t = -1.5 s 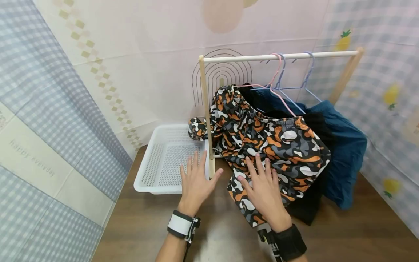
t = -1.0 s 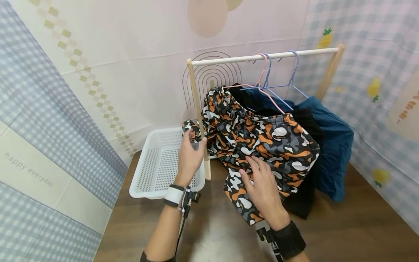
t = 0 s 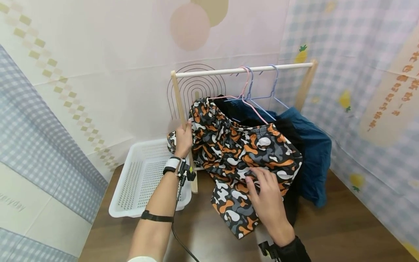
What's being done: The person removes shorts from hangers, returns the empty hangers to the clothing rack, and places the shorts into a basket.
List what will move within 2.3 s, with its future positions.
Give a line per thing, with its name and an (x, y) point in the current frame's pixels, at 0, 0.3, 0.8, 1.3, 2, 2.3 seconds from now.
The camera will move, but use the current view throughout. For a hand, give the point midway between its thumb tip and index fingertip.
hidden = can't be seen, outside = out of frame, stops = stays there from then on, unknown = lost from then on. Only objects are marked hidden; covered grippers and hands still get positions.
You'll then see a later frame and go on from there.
right hand: (250, 174) (264, 161) (280, 138) stops

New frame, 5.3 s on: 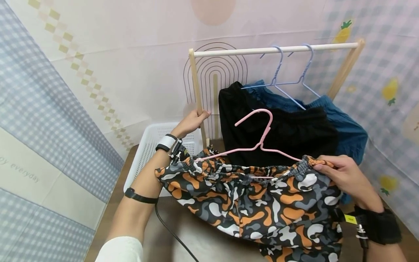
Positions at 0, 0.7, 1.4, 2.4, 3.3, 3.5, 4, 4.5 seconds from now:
orange camouflage shorts: hidden (259, 209) (258, 211) (249, 218) (245, 215) (243, 212) stops
pink hanger: hidden (253, 154) (242, 158) (218, 165) (215, 161) (213, 159) (209, 157) (206, 156)

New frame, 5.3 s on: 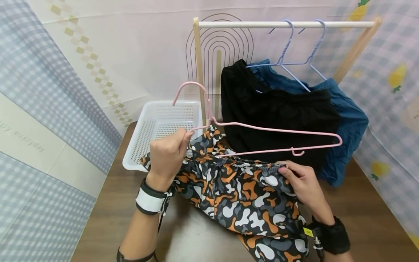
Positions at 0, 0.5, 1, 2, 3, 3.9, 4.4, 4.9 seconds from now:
orange camouflage shorts: (236, 198) (234, 201) (230, 204) (229, 204) (226, 203) (222, 200) (221, 201) (224, 203)
pink hanger: (215, 131) (223, 136) (227, 141) (240, 144) (254, 143) (272, 134) (279, 129) (277, 128)
left hand: (188, 141) (194, 144) (198, 146) (209, 141) (182, 150) (160, 154) (152, 170) (168, 182)
right hand: (279, 166) (264, 168) (291, 167) (271, 152) (283, 153) (304, 149) (308, 146) (305, 145)

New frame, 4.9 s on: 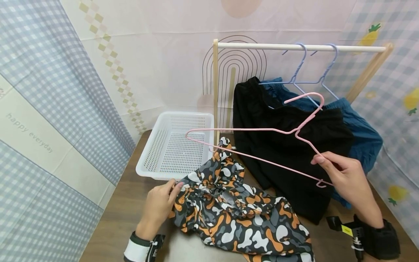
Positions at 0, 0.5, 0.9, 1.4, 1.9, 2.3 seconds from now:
pink hanger: (288, 141) (282, 142) (282, 143) (288, 144) (293, 148) (294, 148)
left hand: (180, 189) (189, 196) (190, 195) (187, 166) (200, 104) (217, 88)
right hand: (316, 160) (310, 160) (309, 161) (315, 162) (321, 168) (321, 168)

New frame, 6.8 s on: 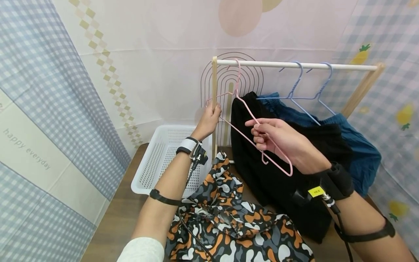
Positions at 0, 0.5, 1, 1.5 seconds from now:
right hand: (252, 124) (260, 122) (269, 127) (282, 137)

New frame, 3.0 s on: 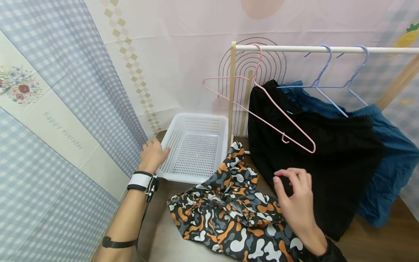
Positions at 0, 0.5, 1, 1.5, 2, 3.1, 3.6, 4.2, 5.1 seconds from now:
orange camouflage shorts: (236, 213) (236, 213) (236, 213) (233, 212) (228, 209) (229, 212) (236, 205) (242, 193) (218, 165)
left hand: (165, 144) (165, 153) stops
right hand: (277, 177) (265, 194) (253, 213) (241, 212) (229, 205) (231, 210) (244, 199) (254, 181) (224, 136)

